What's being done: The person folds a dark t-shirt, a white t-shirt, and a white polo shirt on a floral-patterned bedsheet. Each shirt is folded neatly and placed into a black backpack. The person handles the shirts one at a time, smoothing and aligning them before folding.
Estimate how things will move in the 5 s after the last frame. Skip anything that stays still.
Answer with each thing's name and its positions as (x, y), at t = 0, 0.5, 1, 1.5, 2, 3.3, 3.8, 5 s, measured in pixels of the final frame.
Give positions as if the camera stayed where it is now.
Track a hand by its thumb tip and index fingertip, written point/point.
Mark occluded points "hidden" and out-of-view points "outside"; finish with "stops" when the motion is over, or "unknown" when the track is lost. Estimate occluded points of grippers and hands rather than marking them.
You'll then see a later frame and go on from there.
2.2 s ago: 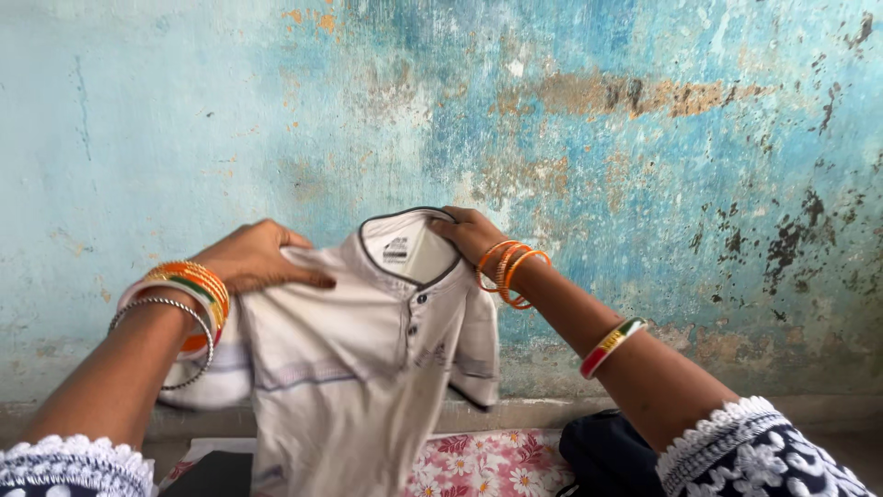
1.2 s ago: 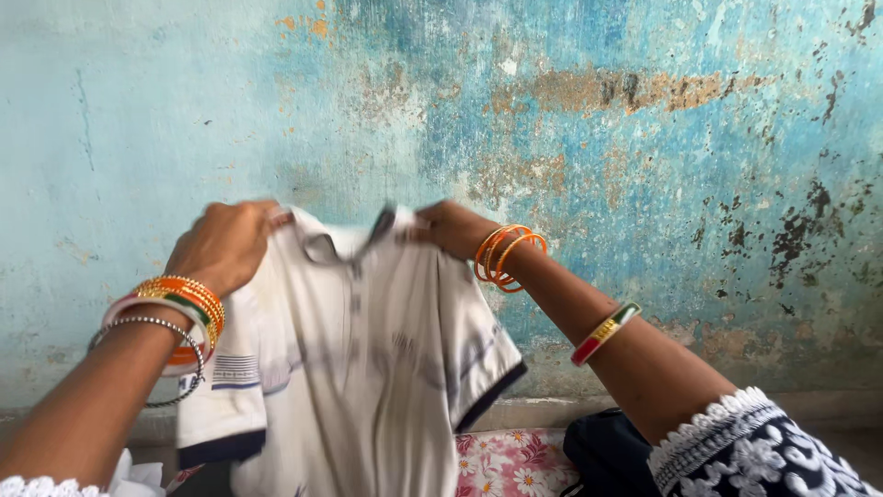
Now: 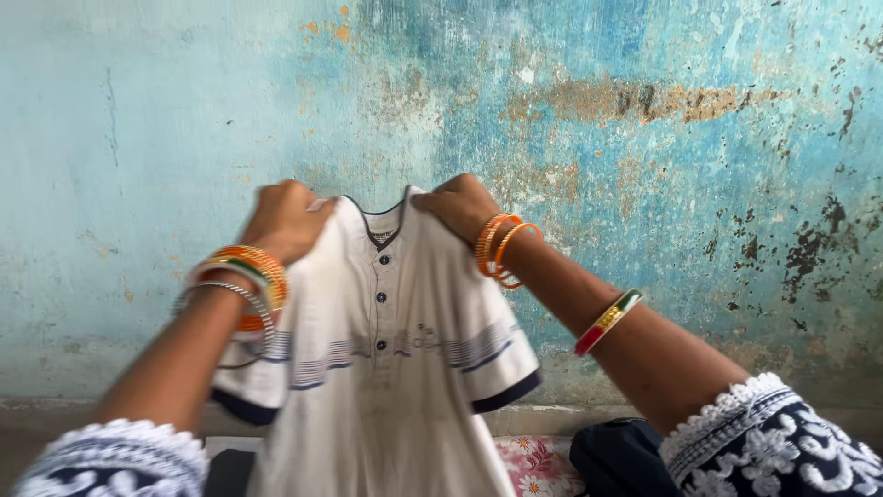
white polo shirt with navy trim: (379, 359) (377, 341) (371, 344) (399, 379) (423, 373) (421, 358) (401, 362) (366, 384)
left hand: (336, 202)/(311, 232) (382, 177)/(388, 195) (375, 164)/(376, 187) (346, 245)/(335, 256) (411, 296)/(381, 255) (353, 297)/(344, 297) (333, 268)/(331, 275) (310, 340)/(304, 341)
right hand: (415, 201)/(424, 208) (395, 179)/(363, 173) (393, 317)/(384, 288) (431, 341)/(416, 335) (445, 281)/(441, 282) (438, 245)/(438, 245) (437, 253)/(441, 249) (415, 364)/(407, 313)

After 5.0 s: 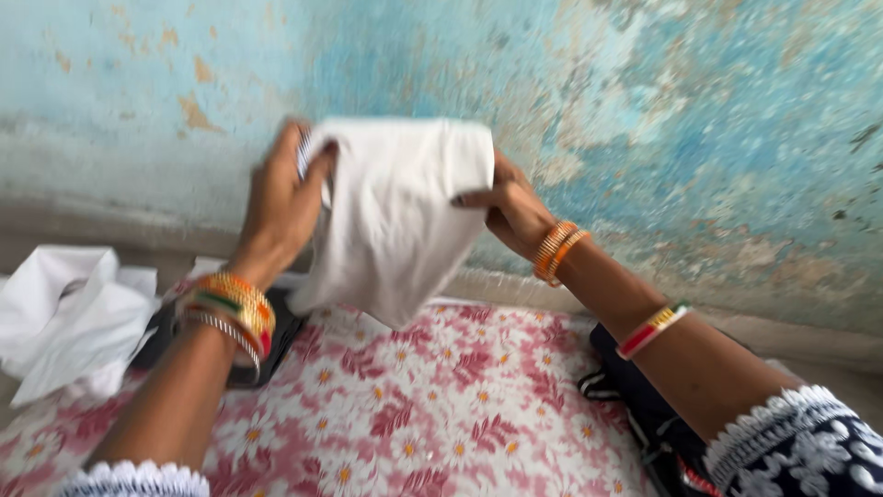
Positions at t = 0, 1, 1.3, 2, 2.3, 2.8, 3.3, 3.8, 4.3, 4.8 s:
white polo shirt with navy trim: (396, 218) (423, 421) (411, 413) stops
left hand: (331, 151)/(323, 151) (387, 400)/(374, 389) (428, 412)/(418, 383) (428, 418)/(398, 386) (427, 413)/(398, 379) (427, 419)/(417, 390) (428, 419)/(401, 387) (427, 418)/(399, 383) (427, 419)/(417, 390) (428, 420)/(416, 390)
right hand: (459, 206)/(454, 143) (466, 379)/(471, 358) (437, 414)/(430, 384) (439, 419)/(439, 380) (440, 418)/(444, 376) (440, 419)/(434, 388) (442, 421)/(436, 387) (441, 420)/(435, 383) (440, 420)/(431, 391) (441, 421)/(433, 390)

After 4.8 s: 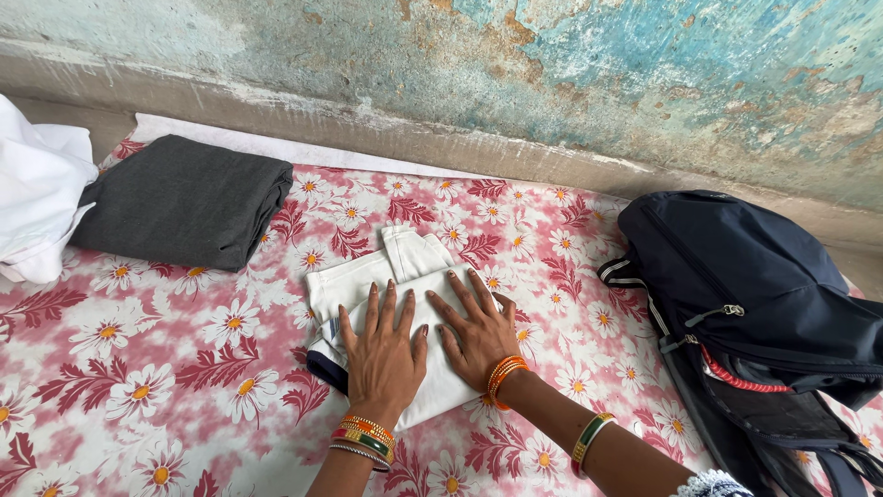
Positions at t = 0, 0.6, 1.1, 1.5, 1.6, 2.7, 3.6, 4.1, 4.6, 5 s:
white polo shirt with navy trim: (407, 327) (409, 326) (409, 326) (407, 329) (406, 333) (398, 312) (373, 262) stops
left hand: (424, 330)/(408, 292) (425, 328)/(391, 286) (424, 327)/(389, 287) (416, 337)/(385, 294) (406, 343)/(381, 305) (398, 397)/(413, 342) (341, 263)/(333, 226) (374, 274)/(355, 236) (376, 282)/(358, 247) (377, 280)/(362, 242)
right hand: (441, 330)/(430, 292) (444, 329)/(444, 280) (444, 329)/(441, 283) (445, 331)/(438, 290) (450, 336)/(439, 301) (492, 339)/(463, 322) (420, 226)/(415, 208) (385, 267)/(382, 230) (388, 275)/(384, 235) (385, 275)/(383, 233)

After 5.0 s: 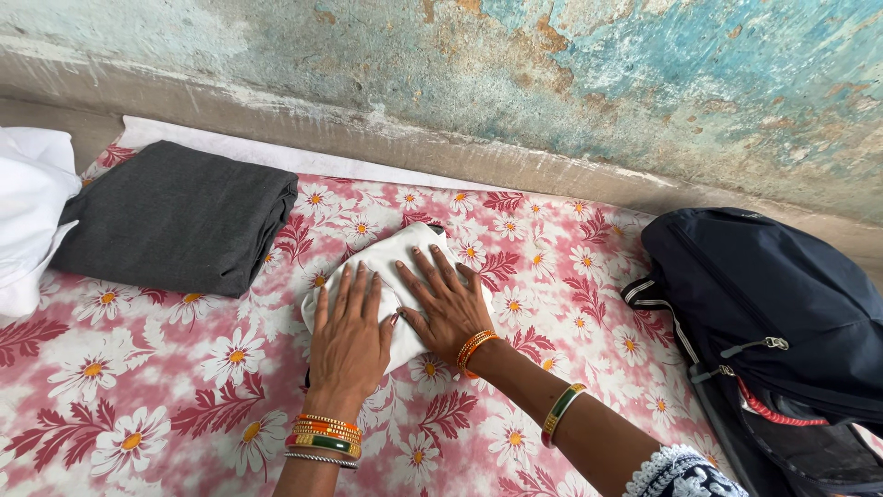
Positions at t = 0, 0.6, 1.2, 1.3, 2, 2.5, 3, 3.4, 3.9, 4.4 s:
right hand: (402, 309)/(399, 263) (403, 309)/(395, 268) (410, 298)/(420, 251) (409, 299)/(416, 252) (406, 302)/(400, 265) (405, 302)/(400, 264) (406, 303)/(402, 263) (407, 302)/(411, 258) (406, 303)/(416, 253) (406, 304)/(403, 262)

